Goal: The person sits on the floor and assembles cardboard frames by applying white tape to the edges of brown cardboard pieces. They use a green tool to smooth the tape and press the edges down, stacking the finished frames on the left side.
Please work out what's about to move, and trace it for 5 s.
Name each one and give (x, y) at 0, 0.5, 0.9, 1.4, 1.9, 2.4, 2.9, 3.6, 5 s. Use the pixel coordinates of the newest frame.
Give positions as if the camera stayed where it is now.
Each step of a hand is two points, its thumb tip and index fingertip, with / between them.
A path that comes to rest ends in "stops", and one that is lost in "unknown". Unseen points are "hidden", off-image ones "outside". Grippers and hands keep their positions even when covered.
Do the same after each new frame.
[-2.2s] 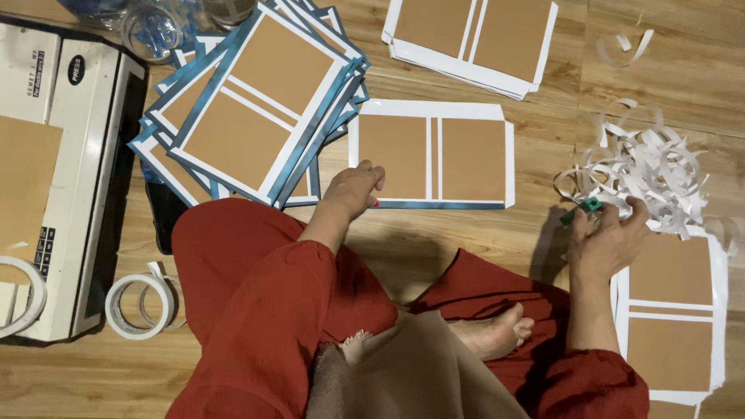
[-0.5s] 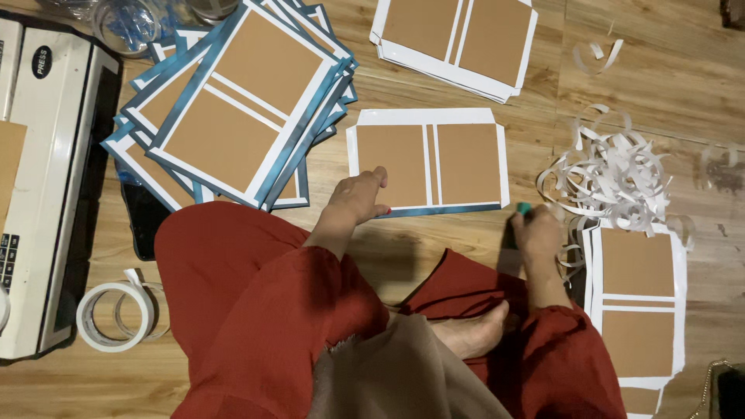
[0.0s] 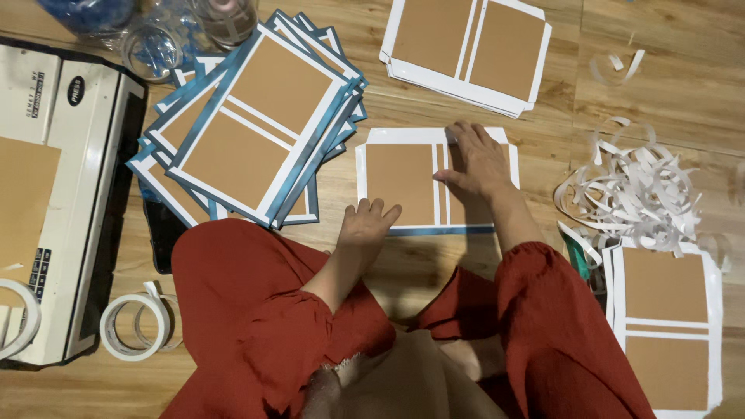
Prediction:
brown cardboard cover with blue and white edges: (436, 182) (437, 221) (476, 148) (432, 178) stops
left hand: (378, 233)/(395, 210) (371, 223)/(392, 215) (416, 211)/(420, 174) (383, 219)/(404, 194) (381, 217)/(402, 195) (382, 218)/(402, 194) (383, 219)/(402, 196) (373, 212)/(403, 195) (352, 205)/(386, 192)
right hand: (437, 177)/(452, 128) (452, 190)/(466, 179) (516, 174)/(523, 172) (386, 242)/(393, 237) (381, 238)/(383, 237) (380, 239)/(387, 239) (391, 237)/(395, 235) (622, 218)/(636, 204) (469, 240)/(472, 237)

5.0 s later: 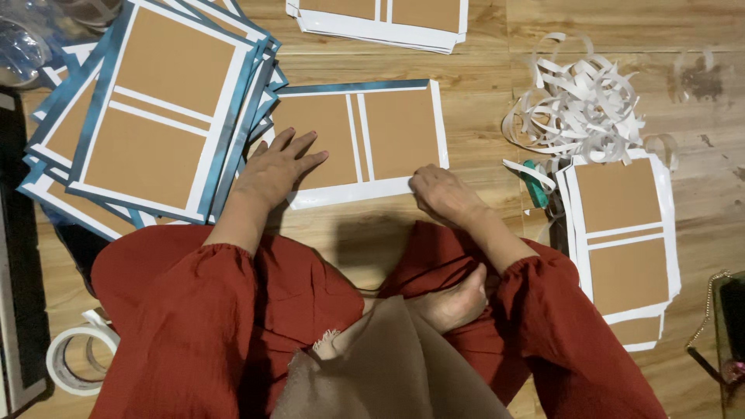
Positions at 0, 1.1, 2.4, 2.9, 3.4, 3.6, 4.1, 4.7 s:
green smoothing tool: (534, 185) (534, 185) (534, 185) (534, 185) (534, 185) (534, 185) (515, 183) (489, 181)
left hand: (286, 179)/(320, 157) (334, 212)/(325, 159) (354, 182)/(347, 163) (378, 206)/(371, 151) (375, 226)/(376, 182) (374, 233)/(346, 180) (316, 191)/(323, 160) (313, 182)/(322, 157)
right hand: (418, 190)/(420, 186) (453, 157)/(460, 163) (387, 186)/(394, 167) (385, 182)/(391, 164) (370, 228)/(385, 177) (394, 207)/(421, 165) (522, 185)/(531, 174) (478, 190)/(495, 175)

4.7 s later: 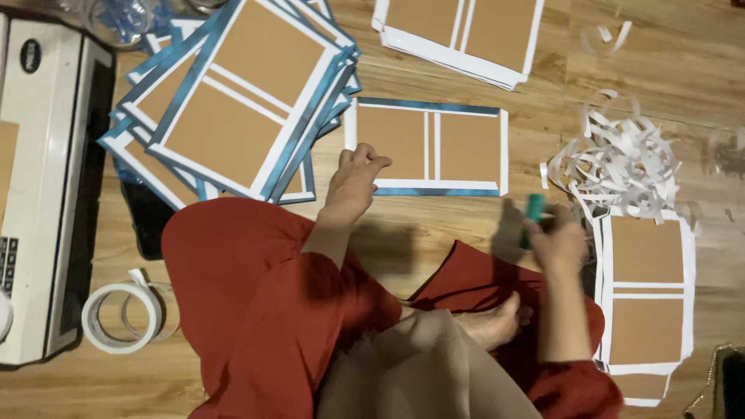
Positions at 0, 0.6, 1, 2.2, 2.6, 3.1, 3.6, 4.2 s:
brown cardboard cover with blue and white edges: (428, 147) (433, 148) (442, 149) (441, 151) (437, 153) (451, 203) (430, 140) (425, 136)
green smoothing tool: (533, 216) (509, 187) (436, 191) hidden (556, 215) stops
left hand: (371, 188)/(385, 166) (375, 181)/(398, 157) (398, 171)/(408, 157) (381, 192)/(396, 157) (372, 180)/(390, 161) (390, 173)/(401, 169) (359, 178)/(368, 151) (366, 189)/(376, 160)
right hand: (525, 224)/(543, 212) (502, 198)/(514, 175) (431, 206)/(435, 182) (534, 195)/(557, 181) (436, 154)/(443, 113) (475, 186)/(476, 181) (491, 158)/(495, 148) (369, 202)/(371, 206)

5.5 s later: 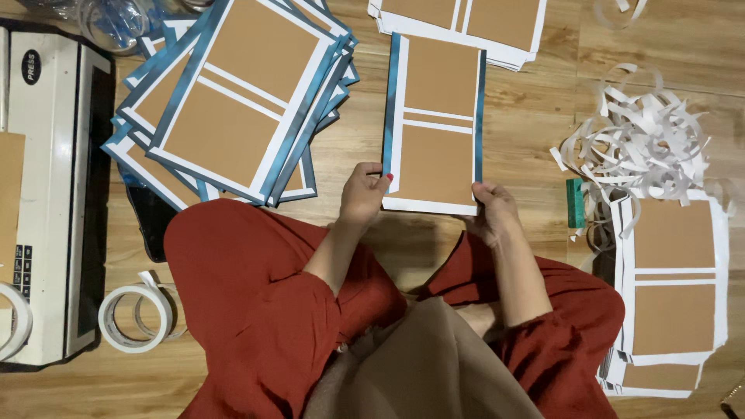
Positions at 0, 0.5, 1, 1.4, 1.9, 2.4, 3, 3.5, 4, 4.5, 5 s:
green smoothing tool: (575, 204) (575, 204) (575, 204) (575, 204) (575, 204) (575, 204) (582, 182) (476, 183) (494, 175) (510, 178) (524, 181)
left hand: (389, 175)/(380, 170) (419, 190)/(416, 195) (415, 192)/(416, 187) (421, 188)/(426, 182) (429, 243)/(427, 200) (421, 252)/(418, 197) (393, 198)/(399, 180) (398, 192)/(400, 173) (394, 187)/(399, 150) (391, 165)/(408, 145) (400, 174)/(405, 149)
right hand: (471, 180)/(473, 182) (451, 201)/(477, 174) (442, 198)/(448, 186) (441, 195)/(444, 180) (430, 196)/(436, 175) (419, 236)/(454, 195) (558, 199)/(576, 187) (474, 196)/(487, 196) (489, 187)/(502, 185) (415, 210)/(413, 201) (524, 191)/(547, 185)

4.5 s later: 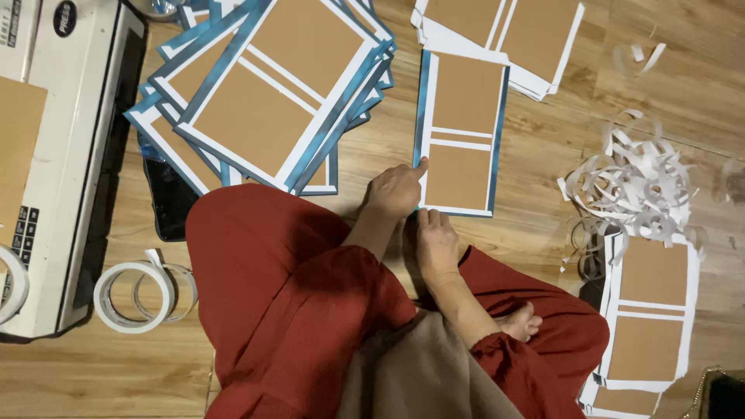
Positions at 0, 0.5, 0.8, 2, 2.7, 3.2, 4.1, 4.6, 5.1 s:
brown cardboard cover with blue and white edges: (460, 134) (461, 139) (453, 149) (454, 141) (451, 141) (451, 141) (451, 141) (451, 144) (455, 147)
green smoothing tool: (513, 205) (525, 209) (555, 219) stops
left hand: (410, 178)/(428, 161) (421, 190)/(427, 166) (432, 171)/(404, 164) (402, 198)/(414, 172) (396, 177)/(409, 173) (395, 190)/(411, 171) (401, 199)/(414, 173) (407, 205)/(412, 178) (429, 208)/(429, 207)
right hand: (425, 225)/(425, 216) (527, 220)/(548, 217) (473, 207)/(484, 207) (410, 221)/(411, 221) (409, 228)/(413, 218) (535, 203)/(535, 200) (589, 195)/(595, 197) (478, 199)/(485, 207) (451, 231)/(473, 202)

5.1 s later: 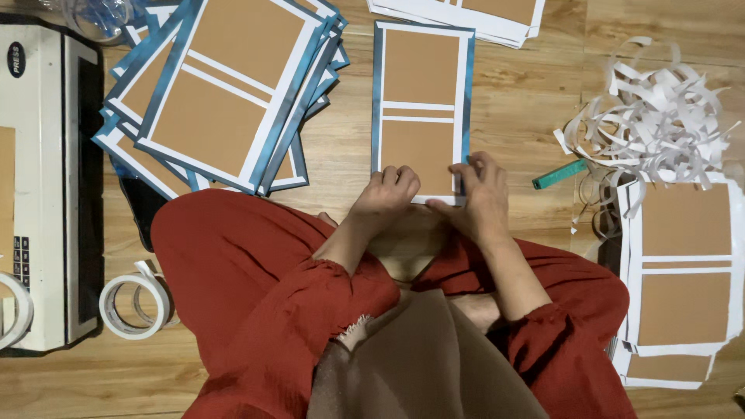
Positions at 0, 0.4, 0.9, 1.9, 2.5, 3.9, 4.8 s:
brown cardboard cover with blue and white edges: (420, 113) (419, 106) (418, 105) (414, 103) (412, 101) (414, 102) (417, 160)
green smoothing tool: (560, 175) (560, 175) (560, 175) (560, 175) (392, 187) (448, 178) (383, 98)
left hand: (403, 182)/(404, 181) (407, 181)/(405, 174) (410, 171)/(409, 165) (385, 208)/(380, 182) (370, 174)/(379, 153) (374, 164)/(380, 163) (392, 195)/(389, 143)
right hand: (434, 204)/(453, 169) (433, 192)/(443, 174) (436, 181)/(435, 161) (496, 174)/(505, 176) (390, 207)/(391, 177) (449, 195)/(447, 167) (388, 112)/(381, 80)

